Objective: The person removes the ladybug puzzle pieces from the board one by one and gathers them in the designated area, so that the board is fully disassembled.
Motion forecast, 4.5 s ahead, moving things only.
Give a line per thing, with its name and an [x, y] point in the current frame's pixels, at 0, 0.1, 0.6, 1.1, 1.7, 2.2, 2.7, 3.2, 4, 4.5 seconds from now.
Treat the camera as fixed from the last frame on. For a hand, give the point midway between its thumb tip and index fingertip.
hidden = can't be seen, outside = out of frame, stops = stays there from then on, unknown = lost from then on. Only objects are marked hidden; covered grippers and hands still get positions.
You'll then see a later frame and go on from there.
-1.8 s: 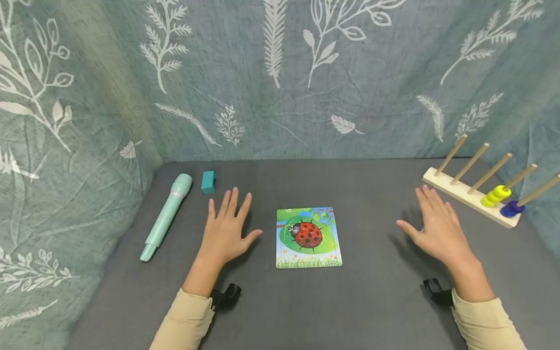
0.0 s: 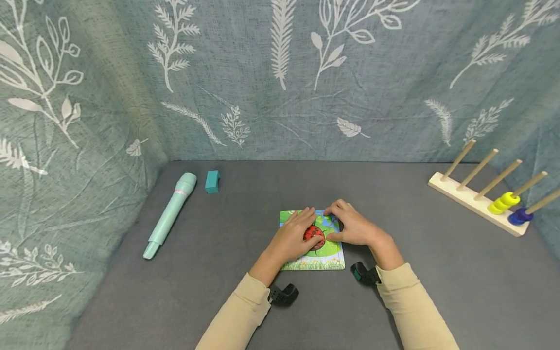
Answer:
blue and green corner puzzle piece: [330, 221] [330, 221] [329, 220] [329, 221] [326, 221] [327, 218] [331, 215] [342, 214] [375, 209] [403, 208]
right hand: [312, 224] [312, 224] [313, 225] [315, 223] [314, 222] [316, 217] [319, 213] [330, 212] [361, 207] [389, 205]

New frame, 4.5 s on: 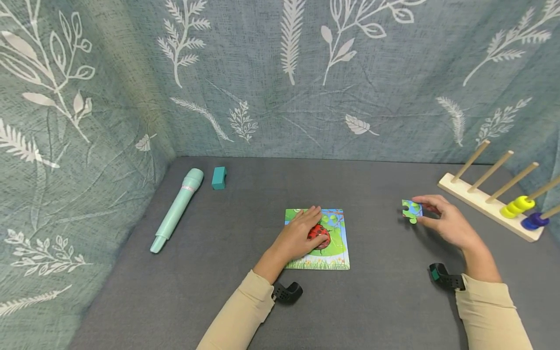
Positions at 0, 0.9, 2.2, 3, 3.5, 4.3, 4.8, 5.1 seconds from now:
blue and green corner puzzle piece: [412, 210] [441, 220] stops
right hand: [397, 207] [425, 215] [427, 211] [393, 206] [355, 203] [313, 210] [310, 217] [309, 218]

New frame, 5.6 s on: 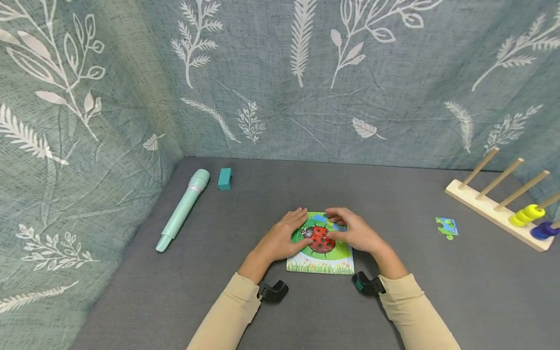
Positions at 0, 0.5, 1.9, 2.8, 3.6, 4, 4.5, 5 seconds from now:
blue, green and red edge puzzle piece: [319, 221] [320, 220] [322, 217] [343, 211] [379, 207] [397, 209] [413, 213] [415, 218]
right hand: [313, 220] [311, 220] [312, 217] [333, 210] [368, 206] [385, 207] [400, 211] [404, 215]

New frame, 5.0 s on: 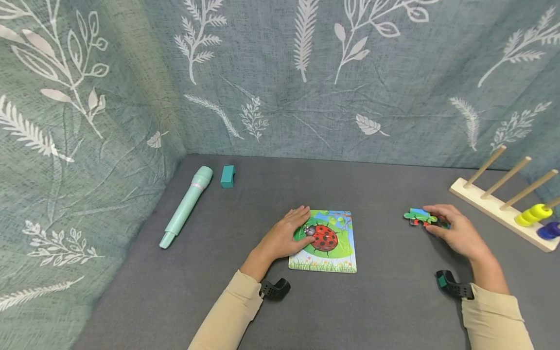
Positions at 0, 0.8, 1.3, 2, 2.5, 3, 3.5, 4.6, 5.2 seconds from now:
right hand: [408, 214] [407, 219] [409, 218] [411, 215] [405, 211] [391, 209] [366, 209] [311, 212] [298, 220]

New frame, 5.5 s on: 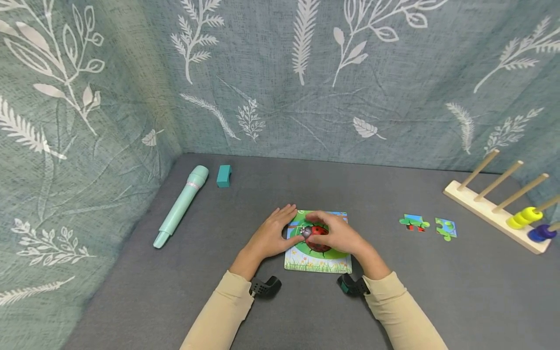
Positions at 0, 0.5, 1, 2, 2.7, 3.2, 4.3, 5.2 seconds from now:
green corner puzzle piece with ladybug head: [299, 219] [299, 219] [299, 218] [299, 218] [301, 218] [304, 217] [330, 213] [376, 211]
right hand: [295, 225] [294, 228] [293, 226] [293, 219] [292, 219] [294, 217] [320, 211] [366, 210]

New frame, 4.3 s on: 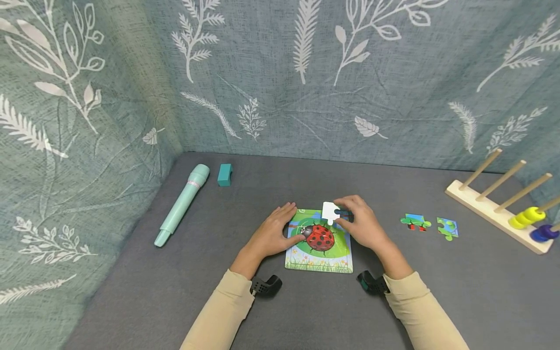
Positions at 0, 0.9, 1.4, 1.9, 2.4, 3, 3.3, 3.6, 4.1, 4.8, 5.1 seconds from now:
green corner puzzle piece with ladybug head: [331, 212] [377, 210] [388, 213] [387, 217] stops
right hand: [321, 210] [367, 210] [377, 211] [378, 216] [378, 217] [376, 215] [367, 217] [354, 222] [333, 233] [328, 236] [328, 237]

